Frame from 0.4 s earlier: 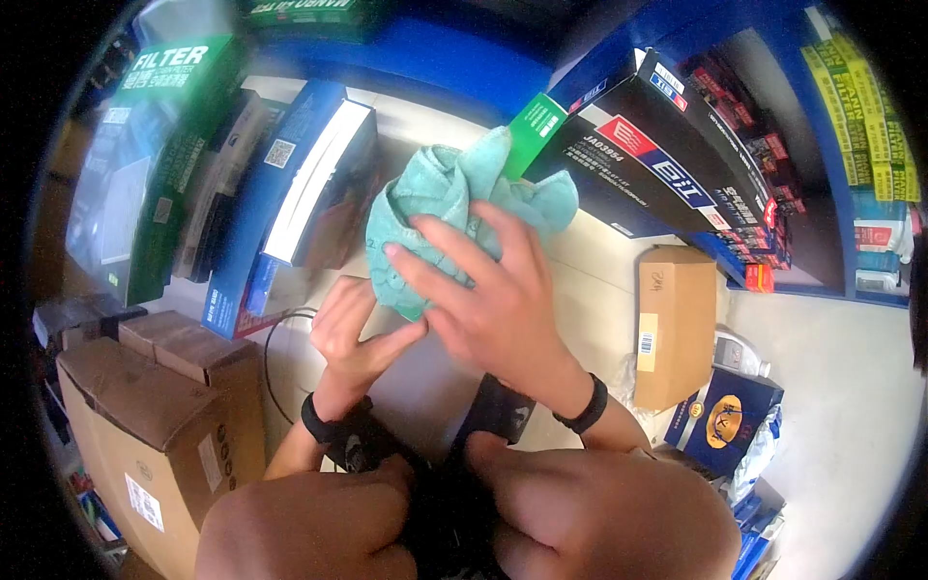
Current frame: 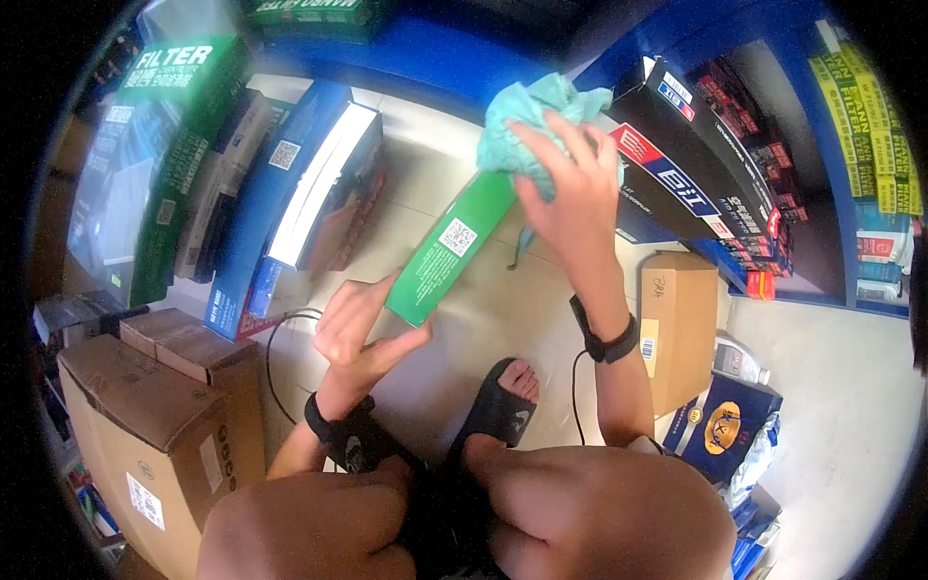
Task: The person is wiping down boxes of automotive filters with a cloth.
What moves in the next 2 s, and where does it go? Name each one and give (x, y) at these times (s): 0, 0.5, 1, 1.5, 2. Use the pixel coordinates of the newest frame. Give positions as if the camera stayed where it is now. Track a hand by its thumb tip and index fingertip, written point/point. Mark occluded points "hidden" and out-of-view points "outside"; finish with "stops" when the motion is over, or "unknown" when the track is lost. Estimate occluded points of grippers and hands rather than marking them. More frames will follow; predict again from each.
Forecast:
teal cleaning cloth: (539, 128) (436, 249) (541, 125) (455, 199) (454, 232)
slim green filter box with QR code: (471, 217) (482, 192) (457, 205) (421, 164) (438, 166)
left hand: (424, 308)/(401, 266) (431, 316)/(398, 277) (410, 300)/(387, 260) (393, 273)/(354, 227) (402, 282)/(367, 231)
right hand: (525, 172)/(514, 122) (437, 323)/(409, 270) (523, 161)/(541, 115) (444, 247)/(459, 199) (442, 287)/(437, 239)

